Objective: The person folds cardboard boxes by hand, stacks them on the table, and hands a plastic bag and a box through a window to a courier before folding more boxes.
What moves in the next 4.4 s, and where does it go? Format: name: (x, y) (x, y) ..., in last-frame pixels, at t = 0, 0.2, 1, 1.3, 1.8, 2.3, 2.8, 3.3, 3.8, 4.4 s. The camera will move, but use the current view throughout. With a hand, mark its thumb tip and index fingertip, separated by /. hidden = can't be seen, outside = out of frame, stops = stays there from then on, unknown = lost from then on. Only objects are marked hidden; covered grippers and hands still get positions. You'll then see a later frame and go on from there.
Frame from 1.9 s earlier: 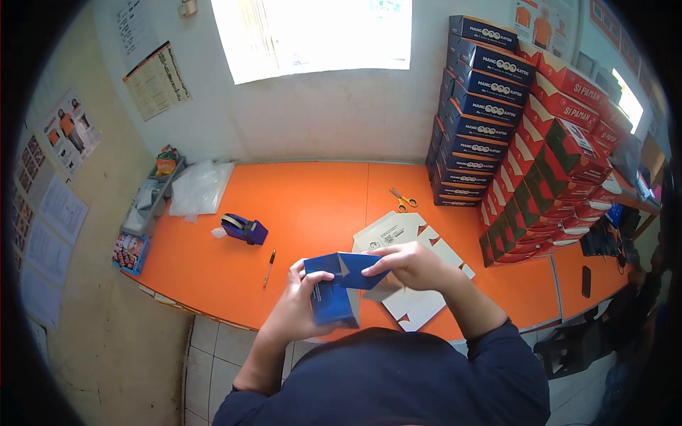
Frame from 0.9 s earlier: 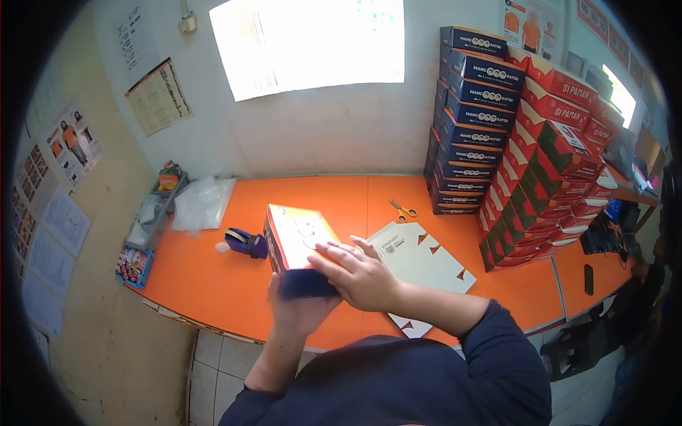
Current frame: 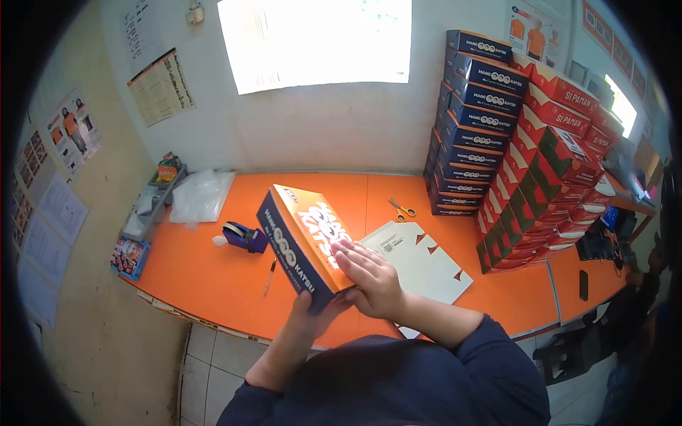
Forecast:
blue and orange Mang Katsu box: (305, 245) (301, 246) (496, 52) (503, 55) stops
blue and orange Mang Katsu box: (418, 266) (418, 266) (418, 266) (418, 266) (380, 282) (369, 219) (307, 248) (300, 260) (297, 270) (280, 254)
left hand: (304, 288)/(332, 256) (334, 281)/(330, 263) (297, 333)/(270, 310) (309, 334)/(282, 310) (357, 330)/(354, 305) (342, 267)/(351, 247) (288, 259)/(284, 232) (328, 269)/(315, 243) (334, 267)/(326, 249) (336, 265)/(331, 246)
right hand: (341, 281)/(331, 245) (337, 291)/(332, 247) (498, 58)/(494, 33) (421, 188)/(424, 185) (387, 324)/(382, 324) (361, 304)/(351, 298) (339, 317)/(340, 302) (326, 277)/(327, 262) (334, 267)/(331, 257) (340, 266)/(328, 257)

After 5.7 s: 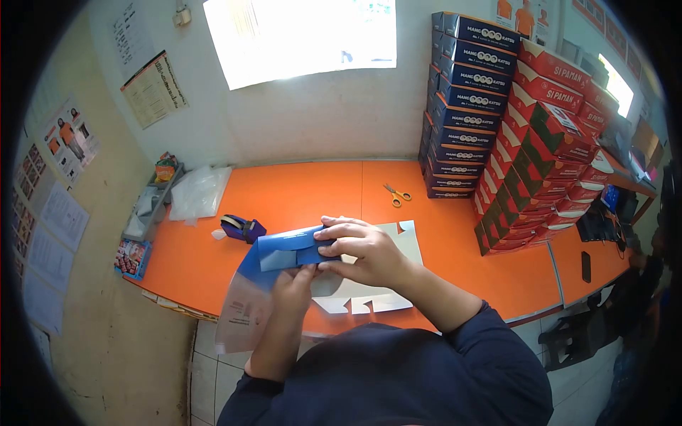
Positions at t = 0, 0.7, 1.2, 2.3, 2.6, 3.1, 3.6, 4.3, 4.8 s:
blue and orange Mang Katsu box: (275, 272) (292, 289) (338, 299) (354, 290) (354, 289) (354, 285) (353, 280) (352, 252) (328, 250)
left hand: (308, 260)/(310, 243) (336, 270)/(330, 260) (382, 303)/(375, 295) (348, 320)/(346, 285) (344, 315)/(344, 280) (344, 306)/(353, 289) (361, 304)/(352, 262) (364, 288)/(334, 231) (303, 268)/(304, 212)
right hand: (325, 269)/(330, 251) (330, 257)/(319, 251) (354, 250)/(347, 252) (376, 317)/(363, 298) (376, 313)/(367, 294) (379, 304)/(366, 291) (368, 282)/(365, 276) (368, 276)/(349, 250) (356, 301)/(335, 258)

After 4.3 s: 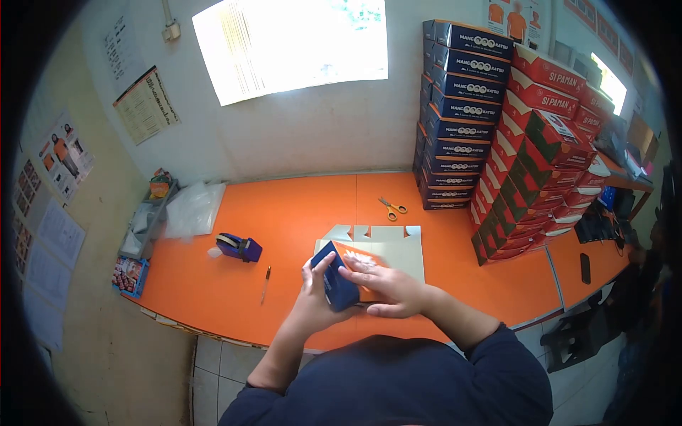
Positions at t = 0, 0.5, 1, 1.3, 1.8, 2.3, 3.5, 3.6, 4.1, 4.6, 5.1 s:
blue and orange Mang Katsu box: (347, 275) (323, 275) (303, 248) (299, 245) (325, 246) (419, 224) (449, 217) stops
blue and orange Mang Katsu box: (378, 256) (378, 256) (378, 256) (378, 256) (378, 256) (381, 254) (383, 259) (385, 257) (365, 267) (364, 247) (301, 293)
left hand: (360, 310)/(329, 254) (298, 298)/(297, 240) (286, 273)/(331, 251) (293, 277)/(329, 257) (318, 284)/(355, 262) (399, 303)/(407, 271) (374, 302)/(368, 306) (376, 300)/(371, 305) (379, 299)/(369, 300) (361, 257)/(363, 252) (313, 266)/(304, 248)
right hand: (364, 300)/(344, 275) (353, 324)/(330, 284) (343, 292)/(323, 266) (349, 279)/(327, 256) (347, 297)/(335, 250) (422, 245)/(431, 215) (414, 194)/(413, 194) (414, 194)/(413, 194) (389, 228)/(380, 221) (370, 303)/(365, 288) (323, 278)/(320, 264)

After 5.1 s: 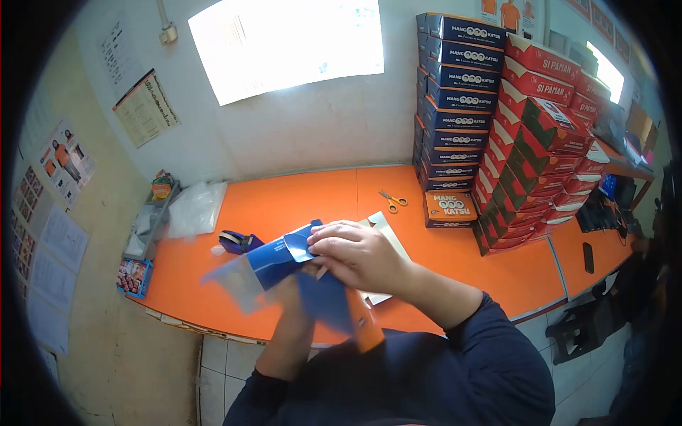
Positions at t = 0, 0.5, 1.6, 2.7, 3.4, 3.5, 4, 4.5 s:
blue and orange Mang Katsu box: (298, 275) (305, 257) (323, 275) (295, 255) (299, 281) (301, 279) (350, 295) (349, 294)
left hand: (313, 255)/(303, 238) (333, 259)/(325, 239) (366, 304)/(370, 291) (333, 258)/(333, 245) (353, 271)/(350, 265) (352, 276)/(351, 265) (362, 318)/(368, 291) (343, 312)/(348, 293)
right hand: (322, 265)/(319, 251) (326, 250)/(327, 234) (353, 250)/(350, 229) (334, 266)/(336, 247) (343, 272)/(343, 268) (349, 269)/(346, 266) (360, 321)/(351, 295) (369, 315)/(355, 297)

